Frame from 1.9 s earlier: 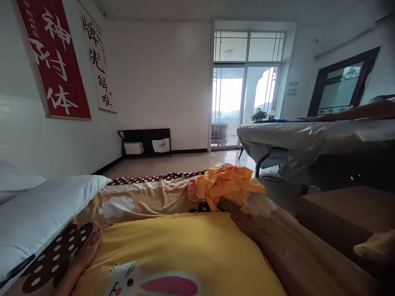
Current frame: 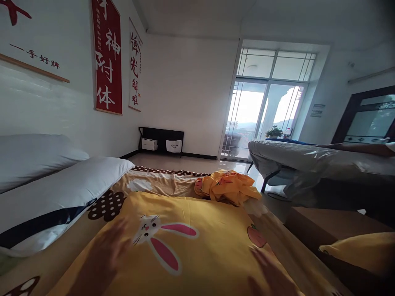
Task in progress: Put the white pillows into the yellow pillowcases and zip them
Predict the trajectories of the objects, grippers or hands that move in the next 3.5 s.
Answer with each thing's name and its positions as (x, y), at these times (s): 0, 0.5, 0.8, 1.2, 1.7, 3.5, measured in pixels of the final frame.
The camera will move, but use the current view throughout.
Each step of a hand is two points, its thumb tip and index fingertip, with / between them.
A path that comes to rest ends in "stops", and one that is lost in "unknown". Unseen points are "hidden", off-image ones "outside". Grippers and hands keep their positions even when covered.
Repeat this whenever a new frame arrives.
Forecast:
pillow in yellow rabbit-print pillowcase: hidden (188, 244) (187, 249) (188, 253) (183, 245) hidden

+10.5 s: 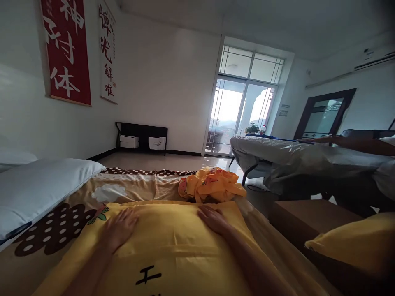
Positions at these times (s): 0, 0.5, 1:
pillow in yellow rabbit-print pillowcase: (170, 259) (168, 249) (172, 241)
right hand: (199, 212)/(197, 209) (209, 211)/(207, 210) (186, 213)/(183, 219)

